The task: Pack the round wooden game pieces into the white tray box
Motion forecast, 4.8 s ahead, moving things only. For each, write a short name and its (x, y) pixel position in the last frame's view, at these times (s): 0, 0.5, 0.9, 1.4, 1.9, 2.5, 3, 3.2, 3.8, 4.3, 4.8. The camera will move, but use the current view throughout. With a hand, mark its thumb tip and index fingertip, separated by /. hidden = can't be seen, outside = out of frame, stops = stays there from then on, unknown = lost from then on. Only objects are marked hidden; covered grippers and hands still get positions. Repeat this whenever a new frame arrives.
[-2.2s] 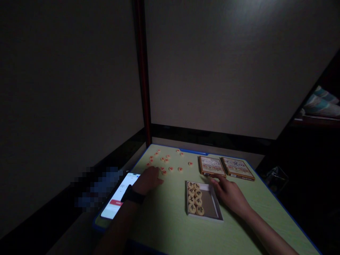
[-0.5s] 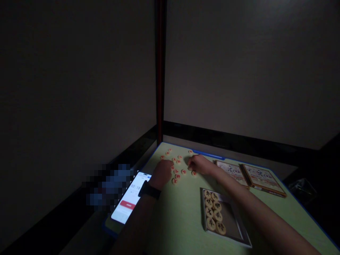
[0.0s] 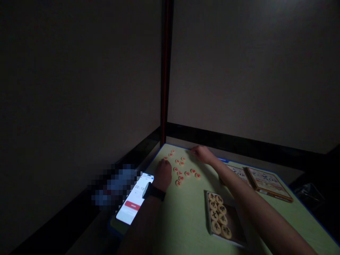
round wooden piece with red character: (192, 151) (193, 153) (192, 154) (194, 158) (197, 162) (229, 196) (228, 208) (227, 207) (225, 204) hidden hidden
round wooden piece with red character: hidden hidden hidden hidden hidden (210, 178) (216, 182) (213, 182) (215, 183) (219, 192) (233, 200)
left hand: (164, 169)/(169, 165) (169, 169)/(174, 170) (173, 171)/(178, 171) (183, 168)/(188, 163) (193, 164)/(199, 165) (211, 178)/(208, 174) (219, 181)/(214, 181) (215, 180)/(211, 181) (219, 186)/(215, 183) (227, 204)/(224, 191) (220, 212)/(232, 216)
right hand: (196, 156)/(190, 154) (198, 156)/(192, 154) (195, 159)/(193, 159) (194, 161)/(192, 159) (196, 166)/(196, 164) (231, 200)/(227, 200) (235, 214)/(230, 213) (235, 213)/(230, 212) (230, 207)/(224, 206) (225, 204)/(214, 191) (237, 206)/(231, 201)

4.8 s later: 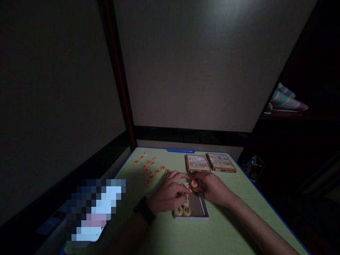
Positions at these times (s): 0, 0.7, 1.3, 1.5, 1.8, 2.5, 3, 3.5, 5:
round wooden piece with red character: (154, 159) (154, 159) (154, 159) (154, 159) (154, 159) (154, 159) (154, 159) (154, 156) (172, 160)
left hand: (184, 197)/(193, 197) (171, 175)/(177, 176) (143, 160)/(145, 161) (146, 164)/(144, 164) (141, 167)/(144, 166) (145, 171)/(150, 166) (140, 168)/(145, 166) unknown
right hand: (198, 187)/(193, 185) (193, 192)/(187, 187) (193, 190)/(187, 185) (197, 191)/(188, 184) (200, 187)/(192, 184) (193, 176)/(188, 174) (164, 162)/(159, 163) (157, 159)/(154, 161) (170, 163)/(165, 160)

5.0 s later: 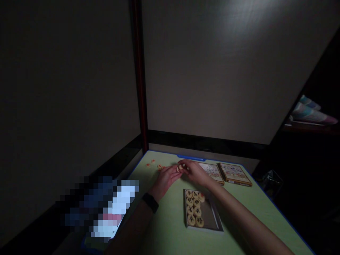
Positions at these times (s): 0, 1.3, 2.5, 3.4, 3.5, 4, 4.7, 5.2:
round wooden piece with red character: (183, 166) (207, 198) (206, 196) (208, 198) (208, 198) hidden hidden hidden
round wooden piece with red character: (179, 169) (188, 183) (190, 185) (191, 186) (191, 186) (195, 191) (208, 196) (207, 197)
left hand: (177, 167)/(179, 167) (191, 188)/(190, 185) (191, 191)/(193, 183) (193, 191)/(193, 186) (193, 191)/(193, 186) (195, 196)/(196, 189) (187, 181)/(190, 183) (187, 182)/(191, 184)
right hand: (182, 170)/(177, 166) (213, 205)/(203, 198) (211, 201)/(204, 196) (210, 200)/(204, 192) (210, 200)/(204, 192) (203, 200)/(194, 189) (212, 201)/(207, 198) (210, 201)/(203, 196)

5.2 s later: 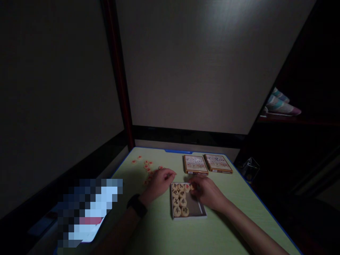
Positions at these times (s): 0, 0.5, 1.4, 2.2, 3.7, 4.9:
left hand: (174, 175)/(177, 177) (159, 166)/(163, 166) (146, 173)/(139, 166) (151, 176)/(147, 174) (148, 182)/(148, 180) (152, 157)/(158, 159)
right hand: (195, 191)/(189, 187) (197, 192)/(188, 186) (197, 186)/(190, 181) (182, 163)/(173, 161) (152, 164)/(151, 163) (155, 160)/(152, 156)

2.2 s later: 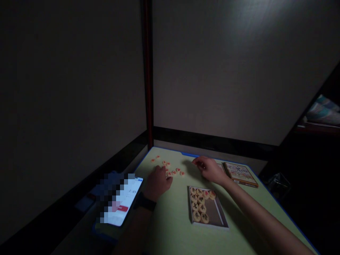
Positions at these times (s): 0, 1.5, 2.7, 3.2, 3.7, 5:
left hand: (169, 177)/(166, 174) (166, 182)/(166, 180) (173, 159)/(177, 161) (156, 162)/(160, 161) (169, 182)/(166, 177) (186, 192)/(188, 191)
right hand: (201, 168)/(192, 165) (169, 165)/(168, 164) (175, 162)/(171, 158) (176, 161)/(173, 159) (171, 166)/(171, 165) (170, 167)/(164, 168)

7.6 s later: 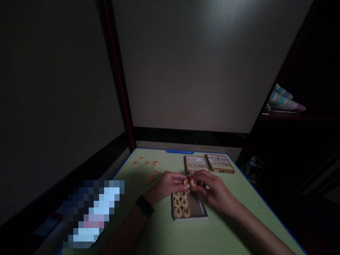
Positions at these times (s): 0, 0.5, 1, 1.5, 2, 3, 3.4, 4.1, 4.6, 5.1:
round wooden piece with red character: (193, 183) (194, 193) (193, 196) (193, 199) (190, 196) (190, 196) hidden hidden hidden hidden
round wooden piece with red character: (186, 182) (182, 178) (182, 177) (183, 178) (182, 178) (191, 183) (191, 195) stops
left hand: (190, 190)/(190, 181) (185, 175)/(182, 173) (186, 177)/(183, 176) (186, 177)/(183, 177) (184, 173)/(184, 179) (187, 175)/(184, 183) (178, 170)/(179, 175) (178, 170)/(180, 175) (172, 169)/(173, 174) (149, 164)/(152, 165)
right hand: (193, 185)/(188, 183) (189, 200)/(194, 195) (193, 202)/(195, 197) (198, 200)/(196, 198) (195, 200)/(194, 200) (192, 188)/(191, 186) (195, 199)/(192, 196) (193, 199)/(189, 195) (202, 198)/(198, 195) (182, 169)/(174, 168)

